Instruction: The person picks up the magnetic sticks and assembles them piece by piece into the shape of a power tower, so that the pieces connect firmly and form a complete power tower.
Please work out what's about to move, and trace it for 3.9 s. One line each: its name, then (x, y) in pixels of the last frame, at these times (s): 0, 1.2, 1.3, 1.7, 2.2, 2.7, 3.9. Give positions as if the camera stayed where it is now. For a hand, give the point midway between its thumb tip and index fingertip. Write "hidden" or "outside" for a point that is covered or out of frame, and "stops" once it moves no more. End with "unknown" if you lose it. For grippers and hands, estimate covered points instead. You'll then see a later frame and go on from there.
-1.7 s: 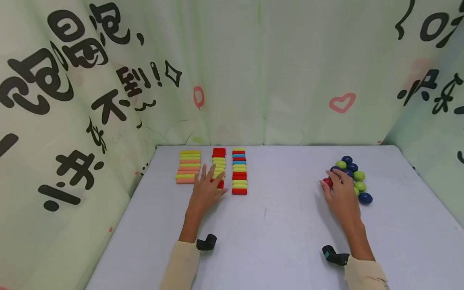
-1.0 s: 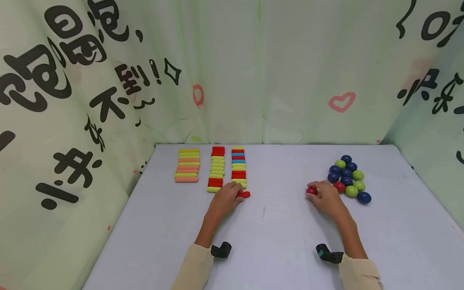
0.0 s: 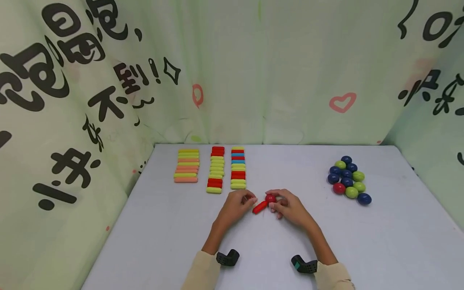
red magnetic ball: (271, 199) (267, 196) (267, 197) (265, 197) (264, 199) (257, 202) (247, 196)
red magnetic stick: (260, 207) (267, 211) (267, 211) (269, 212) (271, 210) (268, 212) (262, 196)
yellow-green magnetic stick: (239, 186) (251, 198) (252, 200) (253, 203) (255, 205) (251, 217) (253, 211)
red magnetic ball: (339, 188) (339, 188) (339, 188) (339, 188) (339, 188) hidden (275, 196)
right hand: (273, 198) (272, 194) (271, 194) (270, 195) (319, 180) (335, 186) (276, 194)

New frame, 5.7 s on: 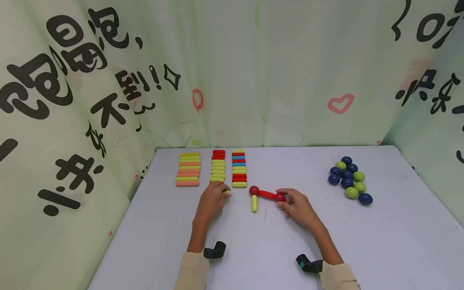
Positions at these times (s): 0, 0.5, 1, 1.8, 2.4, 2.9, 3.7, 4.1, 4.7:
red magnetic ball: (254, 191) (252, 190) (250, 190) (253, 201) (252, 208) (260, 210) (261, 209) (268, 216) (282, 233)
red magnetic stick: (267, 195) (266, 195) (265, 198) (262, 201) (260, 198) (263, 197) (262, 196) (265, 203) (271, 221)
yellow-green magnetic stick: (254, 204) hidden hidden (253, 215) (263, 214) (272, 211) (273, 208) (280, 209) (284, 218)
red magnetic ball: (281, 197) (277, 199) (274, 202) (274, 200) (267, 190) (266, 187) (263, 186) (262, 191) (259, 208)
yellow-green magnetic stick: (226, 193) (264, 206) (268, 209) (272, 213) (274, 200) (276, 195) (274, 193) (275, 194) (272, 206)
green magnetic ball: (352, 193) (352, 193) (352, 193) (350, 191) (314, 195) (290, 203) (287, 205) (291, 203) (286, 204)
left hand: (238, 192) (273, 201) (273, 198) (263, 201) (264, 211) (272, 209) (273, 207) (269, 197) (271, 208)
right hand: (283, 197) (282, 198) (278, 201) (350, 185) (315, 191) (293, 201) stops

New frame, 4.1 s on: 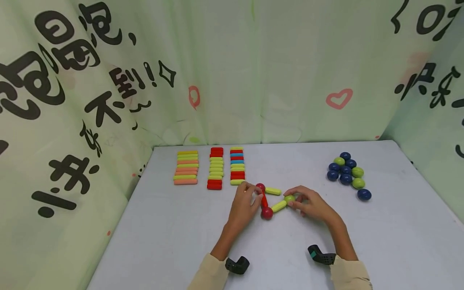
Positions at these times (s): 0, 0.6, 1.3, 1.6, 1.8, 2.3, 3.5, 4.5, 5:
red magnetic ball: (267, 213) (281, 229) (283, 229) (278, 230) (274, 228) (265, 218) (264, 222) (261, 209) (258, 208)
red magnetic stick: (264, 201) (270, 218) (270, 220) (267, 218) (265, 216) (262, 204) (261, 208) (263, 197) (263, 196)
yellow-green magnetic stick: (279, 206) (283, 215) (282, 215) (280, 215) (279, 215) (276, 210) (274, 213) (274, 205) (272, 206)
red magnetic ball: (260, 188) (257, 205) (257, 207) (255, 203) (256, 204) (260, 192) (257, 197) (265, 186) (266, 186)
yellow-green magnetic stick: (273, 191) (270, 203) (270, 206) (271, 205) (271, 203) (273, 196) (270, 200) (276, 193) (276, 193)
red magnetic stick: (214, 187) (214, 187) (214, 187) (214, 187) (214, 187) (215, 189) (256, 189) (267, 178) (267, 177)
left hand: (268, 194) (270, 205) (270, 207) (268, 201) (251, 190) (222, 188) (263, 186) (224, 184) (231, 187)
right hand: (292, 198) (289, 200) (287, 199) (285, 202) (286, 202) (287, 200) (283, 203) (285, 197) (284, 198)

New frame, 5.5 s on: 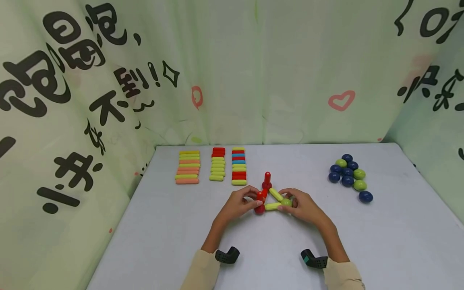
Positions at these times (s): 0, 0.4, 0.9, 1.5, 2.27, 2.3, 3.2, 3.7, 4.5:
red magnetic ball: (260, 209) (259, 210) (260, 205) (260, 191) (256, 185) (256, 185) (256, 185) (256, 184) (257, 189)
red magnetic stick: (264, 194) (264, 195) (266, 193) (272, 187) stops
yellow-green magnetic stick: (273, 206) (272, 207) (273, 204) (271, 199) (259, 195) (259, 196) (262, 192) (262, 194) (266, 199)
red magnetic ball: (267, 186) (266, 187) (269, 184) (284, 183) stops
green magnetic ball: (286, 204) (286, 204) (287, 203) (283, 204) (270, 206) (270, 207) (270, 207) (269, 207) (274, 210)
red magnetic stick: (268, 177) (267, 178) (270, 175) (285, 174) (284, 178) stops
red magnetic stick: (260, 198) (259, 201) (260, 197) (260, 182) (257, 176) (257, 176) (258, 176) (257, 176) (257, 181)
yellow-green magnetic stick: (239, 182) (239, 182) (239, 182) (241, 185) (267, 196) (269, 197) (270, 198) (270, 199) (276, 201)
dark blue magnetic ball: (334, 177) (334, 177) (334, 177) (334, 177) (334, 177) (334, 177) (333, 176) (320, 181) (288, 171)
left hand: (266, 197) (267, 200) (249, 186) (248, 188) (273, 194) (275, 195) (277, 200) (261, 180) (266, 186)
right hand: (284, 199) (283, 198) (284, 196) (281, 201) (276, 203) (276, 203) (337, 174) (320, 178) (290, 170)

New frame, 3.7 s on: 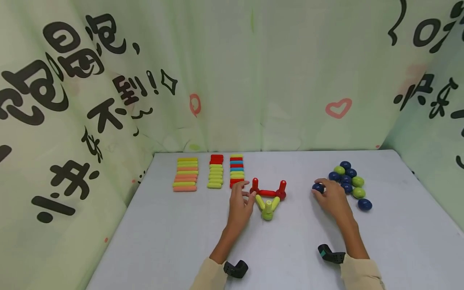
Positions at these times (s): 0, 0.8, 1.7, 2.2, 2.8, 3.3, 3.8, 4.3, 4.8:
red magnetic ball: (254, 192) (255, 196) (256, 205) (258, 208) (258, 208) (257, 207) (263, 215) (274, 224) (276, 226)
red magnetic stick: (268, 193) (268, 195) (267, 198) (265, 198) (265, 197) (265, 197) (265, 202) (270, 210) (270, 212)
yellow-green magnetic stick: (260, 202) (264, 207) (271, 211) (274, 210) (273, 209) (273, 209) (277, 213) (284, 215) (286, 216)
red magnetic ball: (281, 195) (281, 194) (276, 191) (271, 189) (271, 189) (271, 189) (265, 194) (267, 198) (266, 201)
green magnetic ball: (267, 215) (273, 218) (282, 217) (287, 212) (286, 211) (286, 211) (289, 209) (294, 208) (294, 208)
red magnetic stick: (283, 185) (283, 187) (278, 184) (272, 181) (272, 181) (273, 180) (267, 185) (267, 190) (267, 193)
red magnetic stick: (255, 184) (255, 188) (256, 196) (258, 199) (258, 200) (258, 199) (264, 208) (275, 216) (278, 217)
yellow-green magnetic stick: (268, 207) (274, 209) (285, 208) (288, 203) (288, 202) (288, 203) (291, 202) (296, 201) (295, 201)
dark blue magnetic ball: (318, 188) (286, 178) (280, 174) (274, 172) (274, 171) (274, 171) (267, 176) (268, 180) (267, 183)
dark blue magnetic ball: (365, 205) (365, 205) (364, 205) (364, 205) (304, 183) (289, 194) (292, 193) (297, 192) (297, 192)
left hand: (259, 187) (264, 193) (267, 202) (269, 205) (269, 204) (268, 203) (274, 214) (273, 203) (277, 206)
right hand: (319, 185) (288, 177) (364, 192) (364, 201) (307, 182) (292, 192) (333, 176) stops

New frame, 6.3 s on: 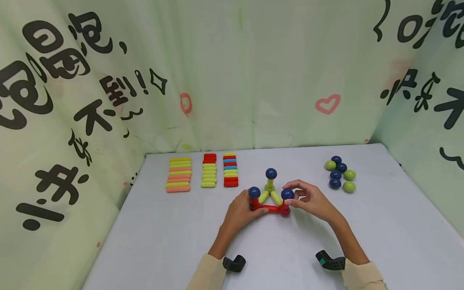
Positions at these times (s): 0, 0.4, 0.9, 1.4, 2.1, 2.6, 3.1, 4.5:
red magnetic ball: (285, 210) (285, 209) (284, 209) (285, 208) (273, 213) (272, 213) (272, 213) (274, 208)
red magnetic stick: (270, 209) (270, 209) (270, 209) (270, 208) (259, 216) (258, 216) (258, 216) (271, 215)
yellow-green magnetic stick: (276, 198) (276, 198) (276, 198) (276, 198) (262, 204) (261, 204) (262, 204) (263, 208)
red magnetic ball: (255, 205) (256, 207) (256, 207) (256, 208) (244, 218) (244, 218) (244, 218) (264, 233)
yellow-green magnetic stick: (263, 197) (263, 197) (263, 197) (263, 197) (250, 205) (249, 206) (250, 206) (253, 220)
green magnetic ball: (270, 188) (269, 189) (270, 188) (268, 187) (254, 195) (253, 195) (254, 195) (247, 208)
red magnetic stick: (254, 201) (255, 200) (256, 200) (255, 202) (243, 212) (242, 212) (242, 212) hidden
red magnetic stick: (286, 204) (286, 204) (286, 203) (286, 203) (274, 208) (273, 207) (273, 207) (276, 202)
yellow-green magnetic stick: (270, 182) (270, 182) (270, 182) (269, 182) (253, 188) (253, 190) (254, 190) (247, 203)
dark blue magnetic ball: (254, 193) (254, 192) (255, 192) (254, 194) (242, 204) (241, 205) (241, 206) (265, 223)
dark blue magnetic ball: (271, 173) (271, 173) (271, 173) (270, 174) (254, 180) (253, 181) (255, 180) (248, 194)
dark blue magnetic ball: (288, 195) (287, 195) (287, 195) (287, 195) (275, 200) (273, 200) (273, 200) (277, 194)
pink magnetic stick: (178, 189) (178, 189) (178, 189) (178, 189) (227, 192) (244, 191) (247, 192) (255, 210)
left hand: (267, 202) (256, 201) (216, 186) (195, 188) (232, 182) (252, 188) (255, 192) (187, 190)
right hand: (290, 194) (290, 204) (287, 209) (285, 206) (274, 212) (274, 213) (274, 213) (277, 205)

